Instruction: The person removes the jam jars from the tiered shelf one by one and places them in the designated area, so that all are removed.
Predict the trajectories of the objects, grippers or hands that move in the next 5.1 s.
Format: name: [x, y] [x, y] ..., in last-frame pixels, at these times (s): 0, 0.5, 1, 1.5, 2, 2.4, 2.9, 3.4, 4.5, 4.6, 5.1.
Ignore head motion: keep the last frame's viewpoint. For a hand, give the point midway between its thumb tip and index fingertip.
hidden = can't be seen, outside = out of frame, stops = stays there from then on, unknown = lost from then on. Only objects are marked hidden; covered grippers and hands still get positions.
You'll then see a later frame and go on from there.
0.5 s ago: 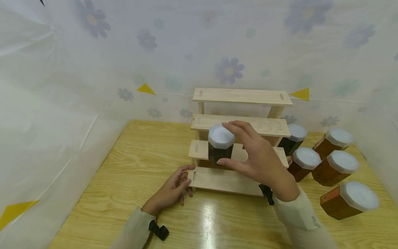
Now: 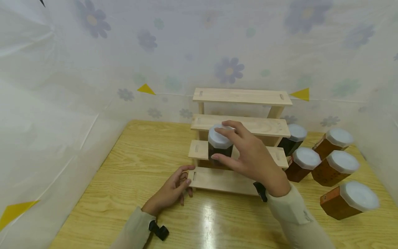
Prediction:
dark jam jar with white lid: [220, 145] [220, 146] [220, 146] [221, 148] [234, 149] [241, 149] [251, 150] [264, 153] [296, 160] [299, 160] [309, 163]
right hand: [215, 144] [210, 140] [209, 139] [212, 141] [226, 141] [232, 141] [243, 141] [256, 143] [290, 148] [293, 148] [304, 150]

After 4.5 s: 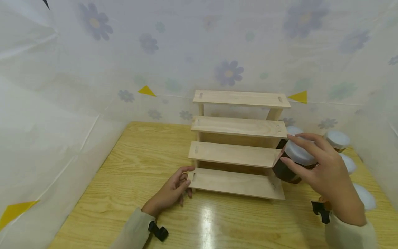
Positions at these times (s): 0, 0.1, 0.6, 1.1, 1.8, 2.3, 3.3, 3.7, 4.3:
dark jam jar with white lid: [295, 160] [297, 160] [307, 163] [319, 168] [314, 180] [308, 185] [308, 186] [307, 187] [304, 190]
right hand: [288, 149] [291, 149] [303, 151] [314, 157] [310, 168] [302, 174] [301, 178] [302, 179] [301, 182]

